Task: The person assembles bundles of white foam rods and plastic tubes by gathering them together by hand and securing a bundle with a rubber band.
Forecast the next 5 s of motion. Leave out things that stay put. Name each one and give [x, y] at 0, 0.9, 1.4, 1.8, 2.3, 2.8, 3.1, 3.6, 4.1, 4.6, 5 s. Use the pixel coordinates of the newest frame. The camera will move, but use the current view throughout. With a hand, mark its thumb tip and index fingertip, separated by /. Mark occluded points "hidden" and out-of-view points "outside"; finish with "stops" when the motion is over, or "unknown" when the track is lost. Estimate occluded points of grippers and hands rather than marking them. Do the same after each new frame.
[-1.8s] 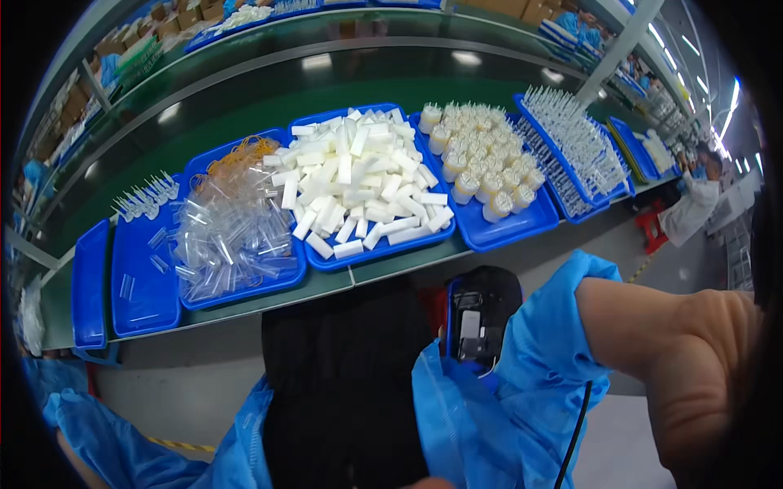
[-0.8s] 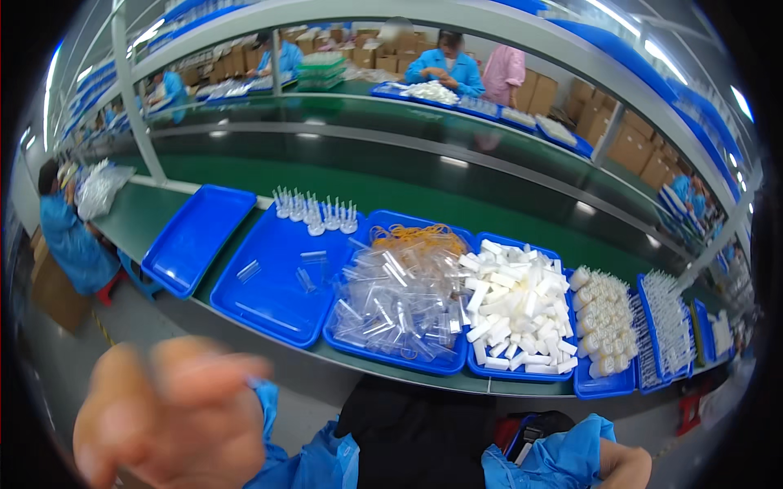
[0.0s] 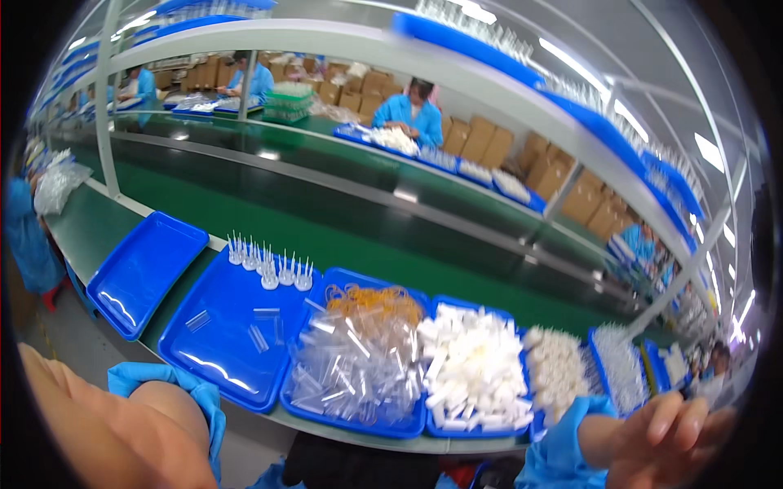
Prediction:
white plastic stem cluster: [235, 251] [235, 251] [235, 251] [235, 251] [235, 251] [235, 251] [235, 251] [243, 254] [429, 423] [437, 418] [438, 417]
white foam rod: hidden hidden hidden hidden hidden hidden hidden [513, 405] [510, 409] [444, 445] [440, 424]

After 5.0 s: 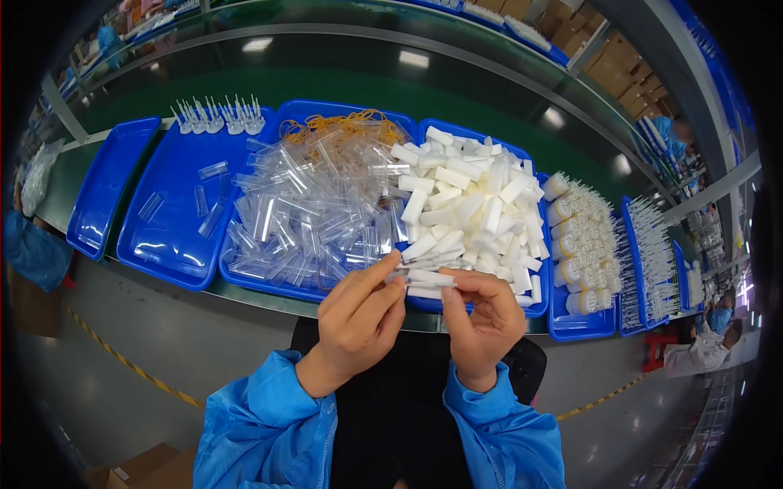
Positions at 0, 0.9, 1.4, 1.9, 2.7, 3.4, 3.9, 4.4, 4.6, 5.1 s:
white plastic stem cluster: [418, 269] [430, 295] [421, 286] [423, 270] [419, 275] [423, 285] [416, 276] [421, 291] [420, 294] [422, 310]
white foam rod: [429, 284] [424, 313] [425, 305] hidden hidden [426, 302] hidden hidden hidden hidden
white foam rod: hidden hidden [533, 257] [428, 298] [419, 289] hidden hidden hidden hidden hidden
white foam rod: hidden hidden hidden hidden hidden [525, 287] [424, 285] [428, 291] [425, 294] hidden
left hand: [399, 290]/[399, 284] [390, 299]/[403, 297] [403, 300]/[404, 288] [402, 288]/[403, 278] [395, 298]/[408, 270] [401, 297]/[404, 285] [394, 290]/[393, 278] [402, 299]/[399, 288] [401, 305]/[405, 289] [399, 324]/[416, 295]
right hand: [448, 288]/[457, 275] [545, 278]/[545, 264] [534, 259]/[537, 246] [442, 303]/[440, 292] [433, 300]/[437, 282] [535, 295]/[543, 275] [437, 292]/[451, 279] [448, 297]/[452, 287] [443, 302]/[446, 293] [437, 348]/[447, 319]

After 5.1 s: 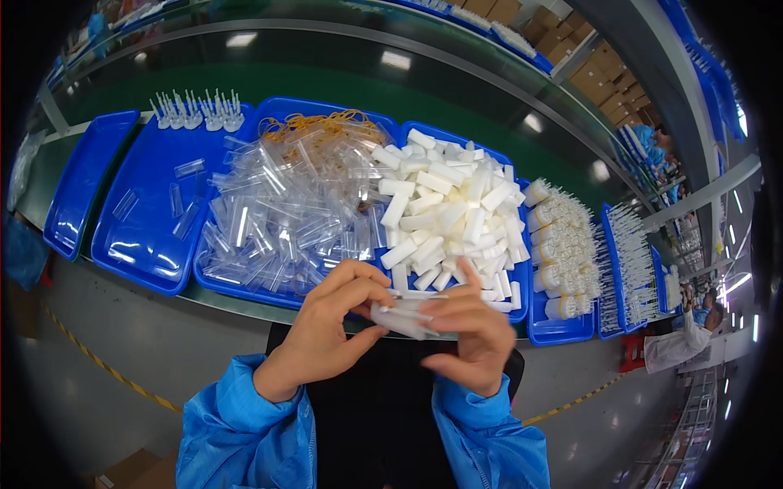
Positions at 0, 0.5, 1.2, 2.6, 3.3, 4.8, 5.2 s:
white plastic stem cluster: [404, 315] [403, 298] [398, 283] [407, 293] [396, 277] [396, 280] [399, 282]
white foam rod: hidden [500, 235] [404, 287] hidden hidden hidden hidden
white foam rod: hidden hidden hidden hidden [501, 257] [404, 283] [413, 280]
left hand: [379, 329]/[397, 300] [379, 312]/[382, 297] [371, 292]/[372, 284] [381, 303]/[380, 293] [374, 290]/[369, 283] [373, 295]/[370, 288] [372, 295]/[370, 289]
right hand: [420, 355]/[431, 325] [496, 248]/[499, 221] [416, 295]/[417, 285] [476, 247]/[476, 236] [493, 267]/[492, 249] [417, 285]/[431, 280] [423, 285]/[436, 274]

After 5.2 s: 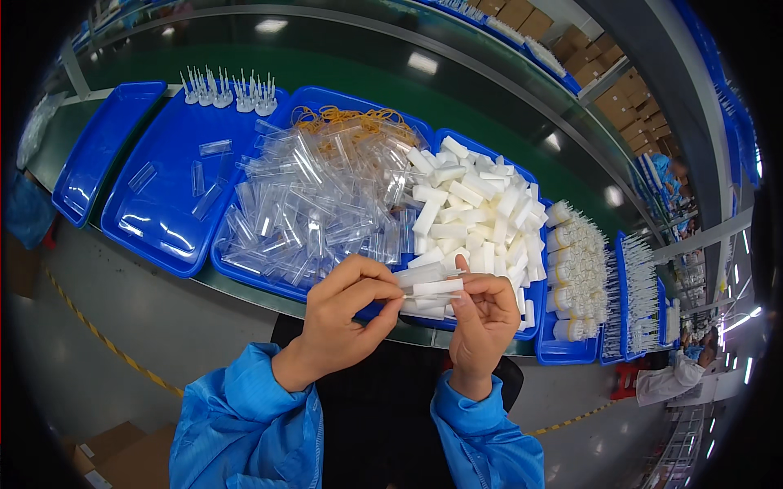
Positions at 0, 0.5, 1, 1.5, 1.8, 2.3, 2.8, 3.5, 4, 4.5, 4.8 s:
white plastic stem cluster: [426, 290] [417, 294] [427, 321] [271, 258] [298, 258] [342, 269] [398, 293] [403, 295] [401, 293] [399, 301] [391, 294]
clear plastic tube: hidden hidden hidden hidden hidden [436, 254] [456, 337] [465, 327] [456, 329] [448, 329] [455, 334]
left hand: [397, 299]/[396, 294] [404, 308]/[411, 264] [409, 341]/[416, 299] [263, 288]/[250, 228] [289, 288]/[273, 229] [332, 301]/[322, 251] [391, 323]/[394, 283] [402, 323]/[407, 302] [406, 323]/[406, 292] [408, 331]/[405, 302] [401, 321]/[398, 296]
right hand: [448, 295]/[461, 285] [422, 324]/[427, 309] [378, 329]/[416, 261] [357, 250]/[355, 227] [365, 246]/[367, 229] [423, 265]/[435, 248] [465, 342]/[460, 322] [483, 322]/[456, 313] [472, 325]/[448, 314] [475, 318]/[448, 316] [472, 329]/[450, 318]

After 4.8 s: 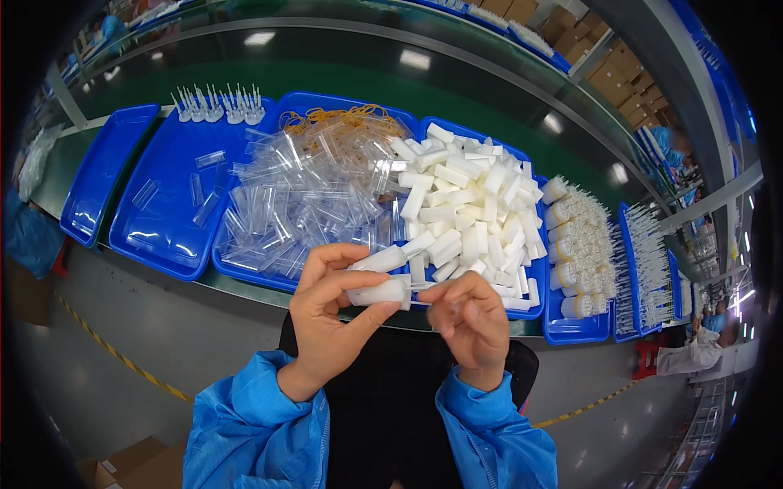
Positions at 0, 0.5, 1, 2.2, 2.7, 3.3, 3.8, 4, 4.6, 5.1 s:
white plastic stem cluster: [382, 278] [381, 283] [383, 290] [404, 278] [250, 234] [265, 238] [298, 252] [343, 269] [374, 282] [374, 288]
clear plastic tube: [450, 313] [439, 303] [438, 298] [408, 285] hidden hidden hidden hidden hidden hidden
clear plastic tube: hidden hidden hidden hidden hidden hidden [430, 251] [429, 288] [420, 324] [435, 297]
left hand: [395, 305]/[388, 279] [398, 311]/[389, 284] [394, 314]/[389, 291] [403, 301]/[383, 259] [262, 264]/[220, 231] [268, 261]/[238, 228] [293, 275]/[273, 245] [340, 293]/[321, 273] [380, 307]/[376, 277] [382, 307]/[373, 280]
right hand: [467, 307]/[444, 298] [436, 312]/[449, 288] [430, 311]/[448, 286] [380, 302]/[433, 255] [374, 243]/[375, 201] [335, 224]/[343, 202] [413, 258]/[436, 240] [429, 297]/[440, 269] [417, 335]/[424, 307] [446, 306]/[449, 280]

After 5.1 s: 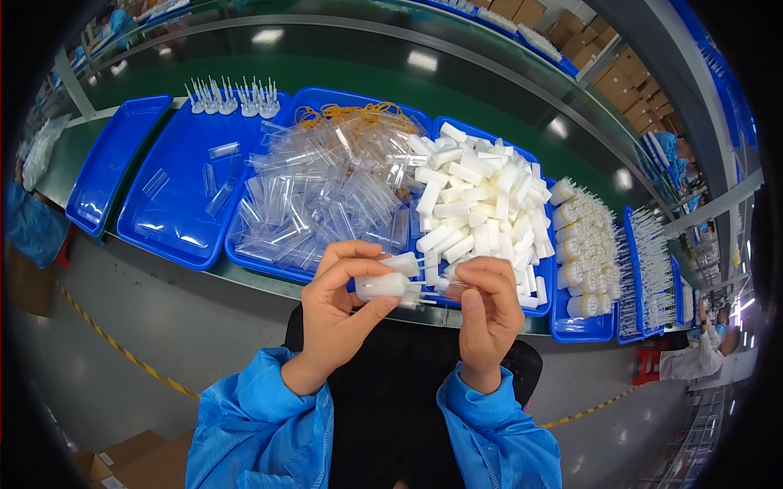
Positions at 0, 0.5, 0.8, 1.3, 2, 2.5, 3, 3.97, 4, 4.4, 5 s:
white plastic stem cluster: [390, 279] [390, 284] [390, 284] [421, 271] [376, 263] [338, 258] [275, 238] [391, 271] [393, 272] [394, 283] [389, 286]
clear plastic tube: [450, 289] [442, 295] [438, 290] [440, 269] [383, 269] [346, 259] hidden hidden hidden hidden hidden
left hand: [397, 298]/[390, 271] [397, 306]/[397, 282] [395, 302]/[400, 280] [406, 296]/[415, 268] [382, 290]/[352, 252] [350, 286]/[323, 254] [280, 262]/[251, 236] [395, 296]/[393, 267] [396, 297]/[394, 268] [404, 305]/[401, 280] [402, 302]/[398, 282]
right hand: [461, 297]/[464, 272] [434, 302]/[451, 285] [434, 295]/[447, 279] [389, 299]/[454, 239] [365, 292]/[407, 233] [355, 254]/[373, 240] [353, 241]/[359, 224] [441, 315]/[453, 287] [442, 316]/[455, 288] [439, 312]/[446, 285] [453, 317]/[442, 292]

